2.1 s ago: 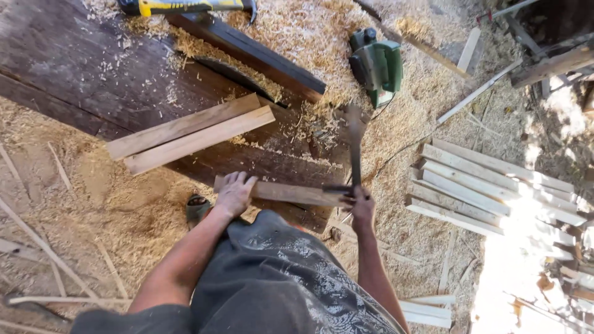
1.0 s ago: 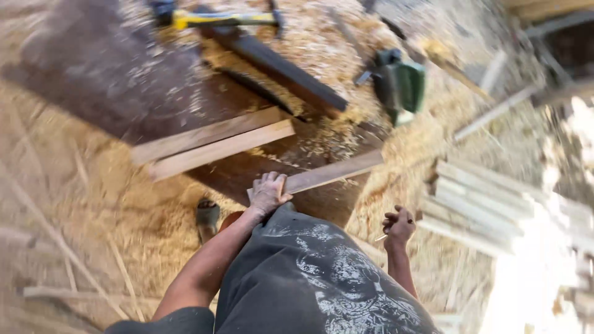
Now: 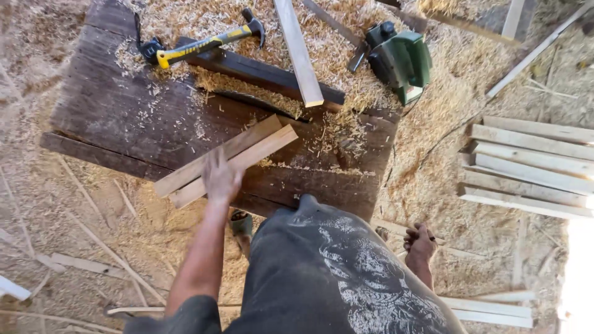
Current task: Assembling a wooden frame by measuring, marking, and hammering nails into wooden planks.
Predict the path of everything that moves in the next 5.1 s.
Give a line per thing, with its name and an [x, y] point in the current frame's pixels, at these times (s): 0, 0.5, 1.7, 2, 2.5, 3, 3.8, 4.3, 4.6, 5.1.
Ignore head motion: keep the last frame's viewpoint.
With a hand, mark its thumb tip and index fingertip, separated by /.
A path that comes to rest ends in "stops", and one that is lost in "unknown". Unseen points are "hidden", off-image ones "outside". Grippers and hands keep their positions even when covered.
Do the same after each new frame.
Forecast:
short wooden plank: [239, 164] [253, 195] [259, 77] stops
short wooden plank: [213, 158] [213, 158] [238, 165] [228, 195] [260, 188] [268, 197] [267, 195] [268, 191] [267, 190] [255, 167]
pencil: [422, 238] [409, 236] [425, 207] [377, 158] [266, 146] [265, 148] [268, 155] [279, 172] [293, 195] [318, 214]
left hand: [243, 171]/[221, 148] [245, 223]/[230, 210] [228, 215]/[208, 198] [230, 223]/[225, 223] [272, 221]/[276, 214] [282, 237]/[287, 228] [281, 234]/[286, 225] [281, 229]/[287, 224] [282, 226]/[288, 217] [272, 200]/[277, 194]
right hand: [425, 225]/[416, 224] [415, 210]/[407, 210] [416, 196]/[412, 194] [377, 154]/[371, 154] [253, 152]/[255, 153] [256, 156]/[261, 150] [258, 161]/[263, 158] [268, 179]/[274, 177] [282, 199]/[289, 199] [307, 225]/[314, 225]

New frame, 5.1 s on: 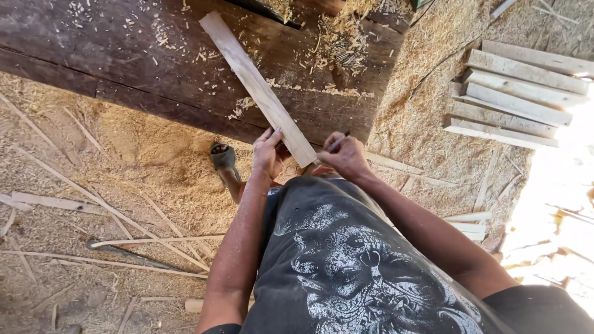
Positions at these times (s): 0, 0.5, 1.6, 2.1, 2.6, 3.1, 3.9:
short wooden plank: [258, 89] [253, 96] [258, 126] [260, 128] [260, 122] [245, 96] [202, 122]
pencil: [334, 145] [372, 163] [263, 64] [266, 67] [275, 88] [303, 143] [344, 146]
left hand: [279, 129]/[283, 123] [266, 136]/[266, 130] [274, 178]/[256, 149] [275, 180]/[260, 149] [276, 175]/[260, 147] [264, 144]/[246, 118] [220, 180]/[193, 167]
right hand: [321, 156]/[329, 156] [355, 167]/[359, 166] [252, 70]/[256, 67] [254, 73]/[256, 70] [266, 98]/[268, 92] [289, 151]/[295, 148] [332, 151]/[338, 148]

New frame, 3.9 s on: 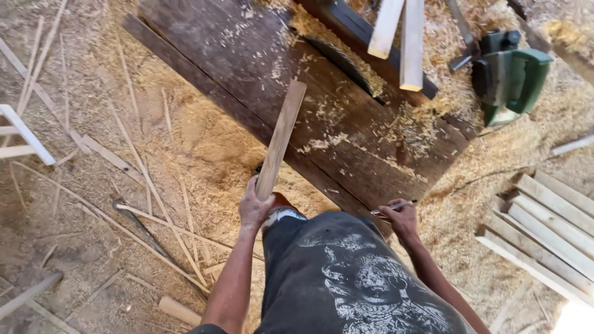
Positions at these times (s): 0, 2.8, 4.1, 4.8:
left hand: [274, 195]/[256, 175] [328, 152]/[327, 133] [392, 247]/[387, 234] [376, 330]/[370, 317]
right hand: [381, 207]/[386, 206] outside [339, 333]/[332, 326] outside

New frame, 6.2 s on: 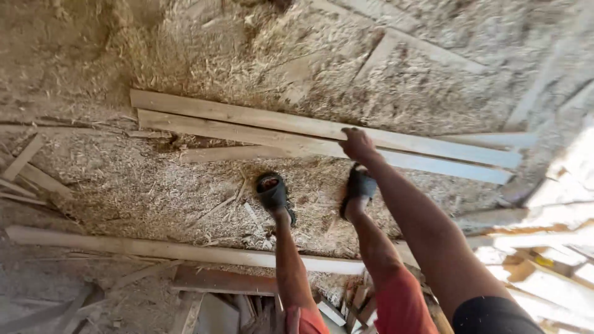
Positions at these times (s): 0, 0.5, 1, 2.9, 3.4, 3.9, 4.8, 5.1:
long wooden plank: [320, 147] [384, 155] [282, 153] hidden hidden hidden hidden hidden
left hand: [317, 325]/[299, 304] [329, 204]/[309, 193] [187, 268]/[191, 229] unknown
right hand: [341, 145]/[344, 134] [367, 161]/[368, 156] [348, 274]/[342, 216] unknown

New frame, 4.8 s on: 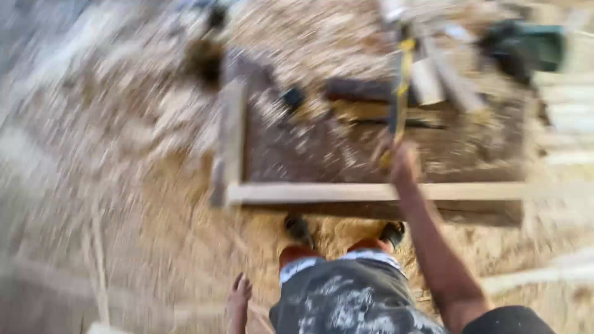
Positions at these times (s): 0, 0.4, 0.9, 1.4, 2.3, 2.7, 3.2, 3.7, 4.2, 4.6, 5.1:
short wooden plank: [233, 137] [233, 137] [233, 137] [233, 137] [233, 137] [239, 144] [243, 142] [249, 119] stops
long wooden plank: [390, 192] [452, 205] outside outside outside [360, 170] [369, 171] [369, 175] [376, 171] [380, 167] [383, 164]
yellow and black claw hammer: [401, 97] [425, 232] outside outside [378, 136] [380, 128] stops
small metal nail: hidden hidden hidden hidden hidden hidden hidden [248, 209] [256, 197] [262, 195] [263, 195]
left hand: [245, 270]/[244, 265] [324, 181]/[320, 173] [455, 153]/[448, 147] [452, 145]/[444, 145] [253, 226]/[252, 230] [259, 211]/[254, 217] [256, 208]/[249, 214] [251, 207]/[249, 211] [257, 195]/[260, 200] [263, 193]/[263, 196] [264, 193]/[264, 196]
right hand: [395, 138]/[382, 137] [427, 221]/[429, 229] outside outside [372, 150]/[371, 137] [361, 172]/[355, 148] [377, 179]/[361, 157] [375, 185]/[361, 161] [377, 182]/[366, 159] [379, 178]/[367, 155] [382, 175]/[369, 153]

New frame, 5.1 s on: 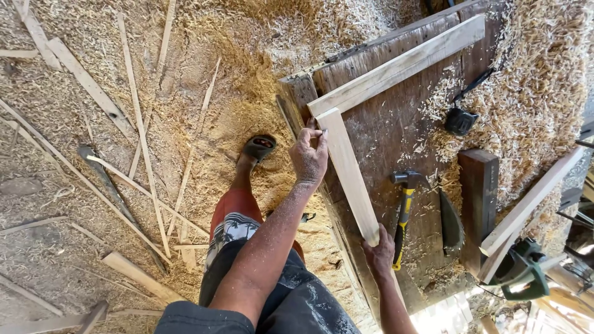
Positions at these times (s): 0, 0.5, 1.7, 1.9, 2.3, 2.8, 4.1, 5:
long wooden plank: [371, 237] [373, 234] [374, 221] [378, 230] [384, 238] [387, 244] [377, 236] [377, 236]
yellow and black claw hammer: [403, 218] [403, 218] [403, 218] [403, 218] [403, 218] [403, 218] [406, 215] [389, 172]
small metal nail: [320, 133] [320, 131] [332, 107] [347, 93] [309, 120] [351, 105] [361, 99] [357, 104]
left hand: [323, 134]/[319, 135] [323, 132]/[320, 134] [331, 107]/[329, 105] [353, 99]/[353, 84] [316, 119]/[309, 119] [352, 107]/[351, 102] [364, 97]/[365, 92] [359, 102]/[361, 98]
right hand: [362, 241]/[381, 222] [363, 240]/[382, 221] [352, 187]/[362, 172] [352, 189]/[365, 173] [354, 191]/[369, 171] [357, 196]/[369, 175] [401, 245]/[417, 234] [382, 199]/[382, 196]

